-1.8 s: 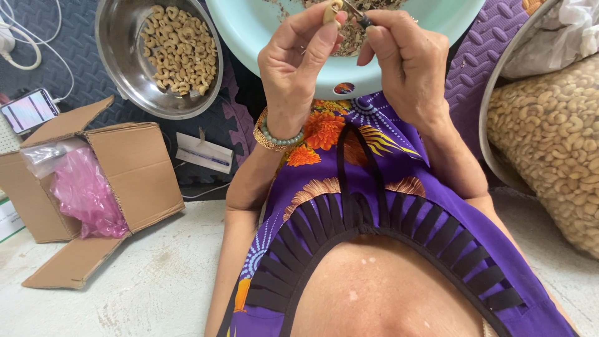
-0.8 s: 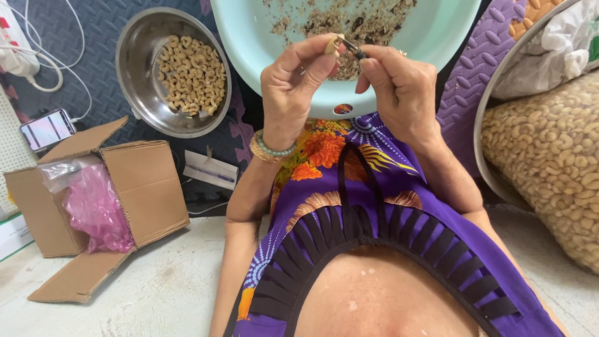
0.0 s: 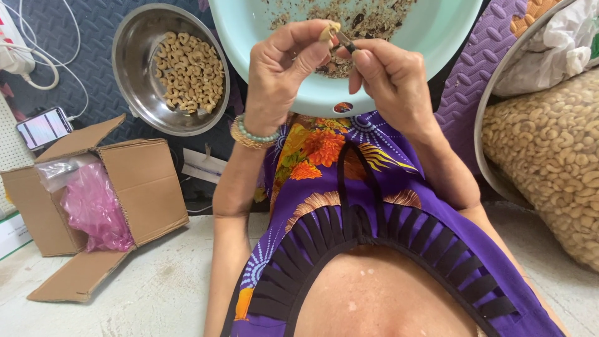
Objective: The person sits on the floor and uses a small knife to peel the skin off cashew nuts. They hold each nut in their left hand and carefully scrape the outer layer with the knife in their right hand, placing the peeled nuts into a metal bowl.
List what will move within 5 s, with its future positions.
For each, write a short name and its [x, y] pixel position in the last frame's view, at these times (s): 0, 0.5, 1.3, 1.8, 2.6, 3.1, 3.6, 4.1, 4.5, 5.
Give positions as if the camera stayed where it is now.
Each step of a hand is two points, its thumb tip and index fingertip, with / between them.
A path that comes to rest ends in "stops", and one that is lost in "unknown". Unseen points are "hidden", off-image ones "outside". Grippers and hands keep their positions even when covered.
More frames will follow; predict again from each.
left hand: [327, 49]/[330, 27] [331, 43]/[330, 21] [326, 48]/[322, 27] [327, 45]/[323, 27] [325, 49]/[322, 33] [318, 49]/[314, 32] [326, 53]/[323, 37] [322, 54]/[317, 37] [323, 52]/[321, 33] [322, 52]/[322, 34]
right hand: [356, 54]/[340, 51] [351, 55]/[349, 39] [349, 51]/[345, 39] [351, 47]/[353, 31] [348, 53]/[350, 38] [343, 47]/[348, 31] [348, 56]/[347, 40] [343, 54]/[341, 39] [355, 51]/[348, 42] [358, 51]/[350, 43]

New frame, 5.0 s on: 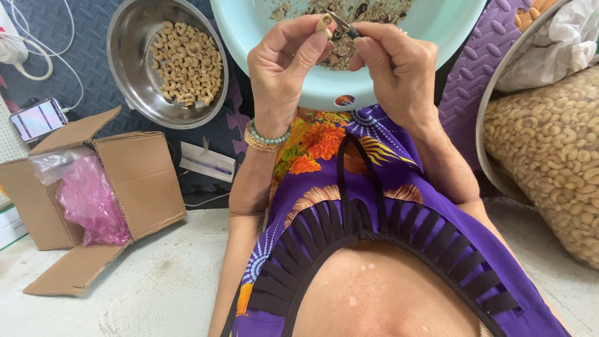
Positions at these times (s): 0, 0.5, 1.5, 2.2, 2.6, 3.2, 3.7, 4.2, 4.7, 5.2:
small black-handled knife: [352, 32] [351, 33] [348, 40] [376, 21] [349, 40] [347, 40] [346, 43] [351, 39] [366, 28] [386, 32]
right hand: [361, 38]/[353, 29] [357, 39]/[349, 32] [352, 45]/[352, 30] [357, 25]/[354, 37] [349, 44]/[349, 29] [347, 43]/[347, 32] [347, 47]/[345, 36] [355, 44]/[345, 38] [372, 34]/[356, 33] [364, 20]/[364, 26]

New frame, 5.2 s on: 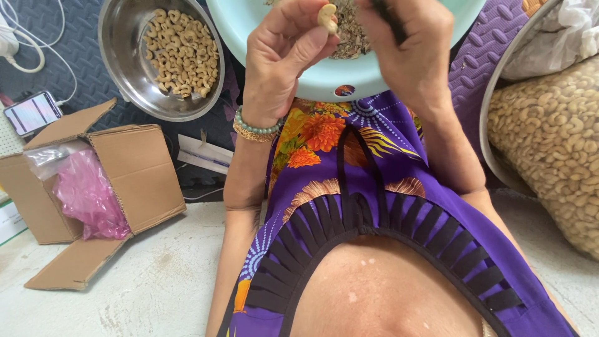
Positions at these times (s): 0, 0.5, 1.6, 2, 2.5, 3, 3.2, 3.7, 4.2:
small black-handled knife: [387, 18] [369, 32] [381, 28] [356, 35] [355, 33] [360, 20] [358, 28] [352, 34] [362, 12]
left hand: [325, 35]/[323, 5] [328, 38]/[321, 19] [333, 45]/[327, 18] [329, 33]/[318, 13] [328, 30]/[306, 18] [330, 34]/[312, 32] [328, 32]/[308, 26] [325, 30]/[307, 30] [322, 40]/[309, 33]
right hand: [364, 5]/[364, 12] [339, 31]/[345, 22] [356, 21]/[357, 16] [358, 38]/[360, 18] [356, 36]/[358, 18] [363, 27]/[364, 6] [357, 36]/[360, 14] [354, 38]/[356, 19] [364, 18]/[366, 8]

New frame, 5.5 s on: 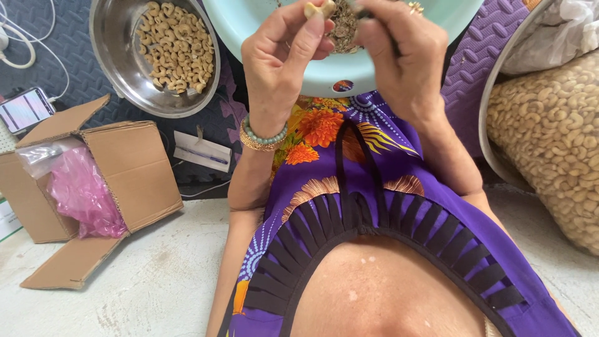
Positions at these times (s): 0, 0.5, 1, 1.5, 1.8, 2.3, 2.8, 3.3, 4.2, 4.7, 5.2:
small black-handled knife: [362, 12] [376, 16] [345, 31] [345, 28] [340, 26] [368, 23] [356, 15] [343, 31] [339, 16] [344, 32] [340, 33]
pale cashew nut: [320, 9] [330, 20] [309, 9] [309, 11] [304, 13] [328, 26] [313, 17] [309, 15] [317, 36] [311, 26] [310, 25]
left hand: [319, 24]/[327, 6] [328, 35]/[330, 19] [306, 19]/[310, 9] [307, 22]/[312, 14] [303, 23]/[308, 16] [324, 34]/[328, 21] [316, 33]/[312, 13] [311, 30]/[308, 12] [315, 51]/[316, 34] [311, 41]/[312, 22] [311, 40]/[309, 22]
right hand: [365, 18]/[357, 7] [356, 21]/[351, 13] [348, 35]/[344, 16] [346, 31]/[346, 13] [343, 28]/[343, 9] [337, 19]/[343, 11] [359, 20]/[351, 4] [346, 35]/[343, 18] [351, 22]/[346, 13] [347, 36]/[344, 21] [344, 38]/[341, 24]

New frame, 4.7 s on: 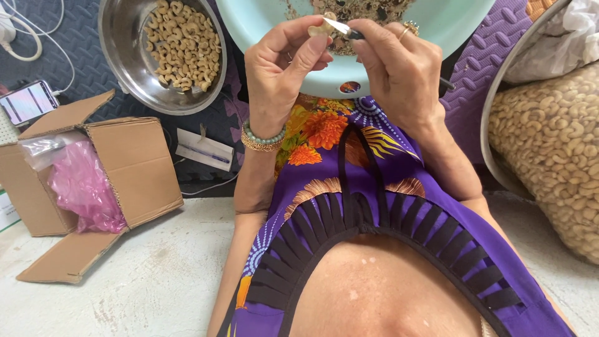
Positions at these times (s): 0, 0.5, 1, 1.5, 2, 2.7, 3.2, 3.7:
small black-handled knife: [355, 35] [351, 36] [337, 32] [369, 11] [357, 34] [350, 37] [377, 4] [384, 1]
pale cashew nut: [323, 27] [322, 26] [311, 29] [326, 32] [326, 30] [322, 25] [325, 33] hidden
left hand: [322, 42]/[323, 24] [322, 41]/[321, 23] [310, 42]/[312, 24] [323, 49]/[325, 27] [323, 41]/[327, 26] [316, 37]/[321, 23] [319, 41]/[324, 27] [205, 39]/[204, 35]
right hand: [357, 38]/[355, 23] [354, 40]/[352, 26] [340, 35]/[343, 21] [371, 17]/[357, 10] [358, 38]/[354, 21] [352, 37]/[351, 24] [383, 9]/[370, 15] [387, 8]/[367, 10]

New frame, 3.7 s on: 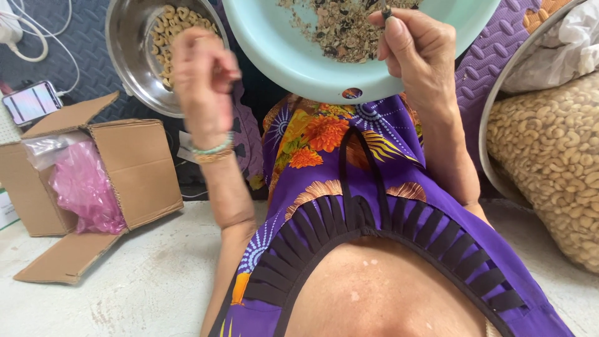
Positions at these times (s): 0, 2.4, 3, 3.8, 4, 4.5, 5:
small black-handled knife: [387, 13] outside [417, 7] [395, 26] [394, 27] [383, 41] [384, 39]
left hand: [214, 45]/[212, 42] outside [367, 27]/outside [352, 30]/outside [359, 35]/[374, 2] [354, 35]/[367, 0] [355, 34]/outside
right hand: [390, 20]/[370, 21] outside [390, 1]/outside [398, 31]/[387, 17] [393, 33]/[386, 15] [387, 44]/[379, 28] [386, 42]/[379, 26]

